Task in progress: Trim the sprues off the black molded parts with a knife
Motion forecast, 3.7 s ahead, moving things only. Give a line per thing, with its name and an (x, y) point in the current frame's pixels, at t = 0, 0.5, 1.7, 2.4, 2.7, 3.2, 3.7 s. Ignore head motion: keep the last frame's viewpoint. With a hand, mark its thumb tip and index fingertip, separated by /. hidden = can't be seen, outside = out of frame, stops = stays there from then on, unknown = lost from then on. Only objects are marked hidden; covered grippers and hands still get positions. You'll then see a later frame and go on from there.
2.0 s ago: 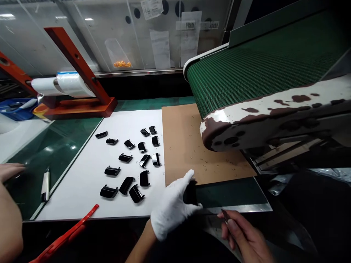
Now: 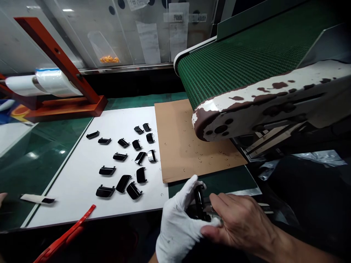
white-handled trimming knife: (212, 205) (215, 197) (210, 203) (212, 205) (223, 221) (249, 229) (243, 234)
glossy black molded part: (200, 202) (202, 206) (199, 203) (201, 206) (205, 212) (208, 208) (209, 207)
left hand: (219, 224)/(195, 178) (224, 229)/(197, 177) (218, 221)/(195, 178) (222, 225)/(198, 180) (228, 236)/(201, 184) (229, 226)/(205, 181) (220, 224)/(204, 180)
right hand: (203, 234)/(217, 215) (200, 238)/(215, 199) (203, 233)/(216, 210) (205, 237)/(213, 219) (208, 250)/(204, 209) (227, 217)/(232, 227) (221, 225)/(219, 225)

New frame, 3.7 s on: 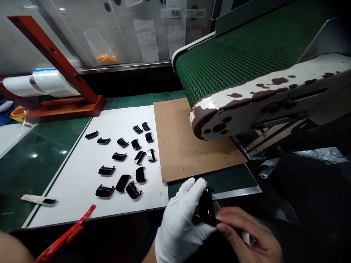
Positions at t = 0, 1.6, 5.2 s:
left hand: (218, 223)/(202, 180) (231, 246)/(206, 183) outside

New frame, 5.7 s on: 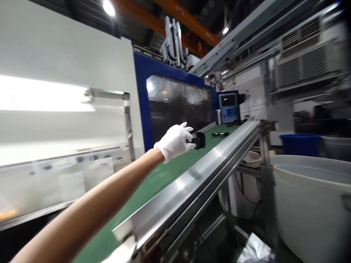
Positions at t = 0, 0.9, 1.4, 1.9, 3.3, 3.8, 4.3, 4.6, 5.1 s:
glossy black molded part: (192, 140) hidden hidden hidden hidden hidden hidden hidden outside

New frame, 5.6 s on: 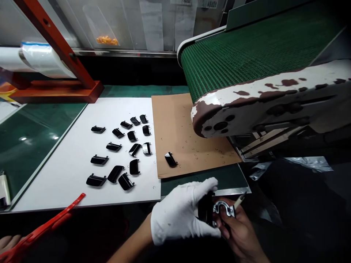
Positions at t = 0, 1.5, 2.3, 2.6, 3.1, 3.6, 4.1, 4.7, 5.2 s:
white-handled trimming knife: (235, 207) (235, 221) hidden hidden (230, 218) (227, 215) (223, 214) (220, 213) (217, 214)
glossy black molded part: (206, 209) (207, 232) (205, 218) (205, 214) (207, 221) (211, 225) (211, 225) (207, 219) (206, 215)
curved black plastic sprue: (223, 208) (220, 223) hidden hidden hidden hidden hidden hidden hidden
left hand: (227, 244)/(222, 181) (227, 257)/(226, 218) (217, 239)/(212, 193) (229, 241)/(214, 187) (234, 256)/(215, 190) outside/(217, 191) (232, 260)/(216, 189) (226, 246)/(212, 187) (225, 241)/(210, 185)
right hand: (218, 204)/(211, 207) (217, 220)/(212, 231) unknown

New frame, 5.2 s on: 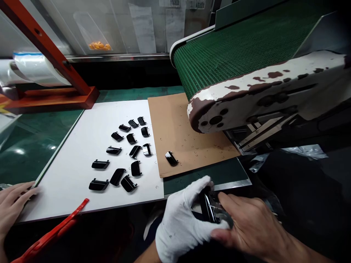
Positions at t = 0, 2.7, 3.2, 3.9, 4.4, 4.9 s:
white-handled trimming knife: (219, 205) hidden hidden (220, 196) (217, 196) (213, 197)
glossy black molded part: (172, 159) (169, 159) (198, 194) (197, 200) (206, 210) (204, 206)
left hand: (229, 230)/(211, 179) (160, 158)/(159, 149) (211, 213)/(196, 169) (222, 230)/(195, 170) (232, 243)/(206, 176) (228, 236)/(204, 175)

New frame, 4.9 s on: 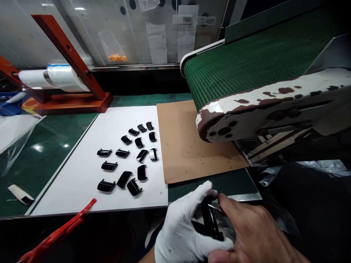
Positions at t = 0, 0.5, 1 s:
left hand: (236, 254)/(212, 185) (229, 238)/(209, 183) (229, 239)/(209, 184)
right hand: outside/(215, 208) (216, 258)/(216, 214) (216, 256)/(219, 218)

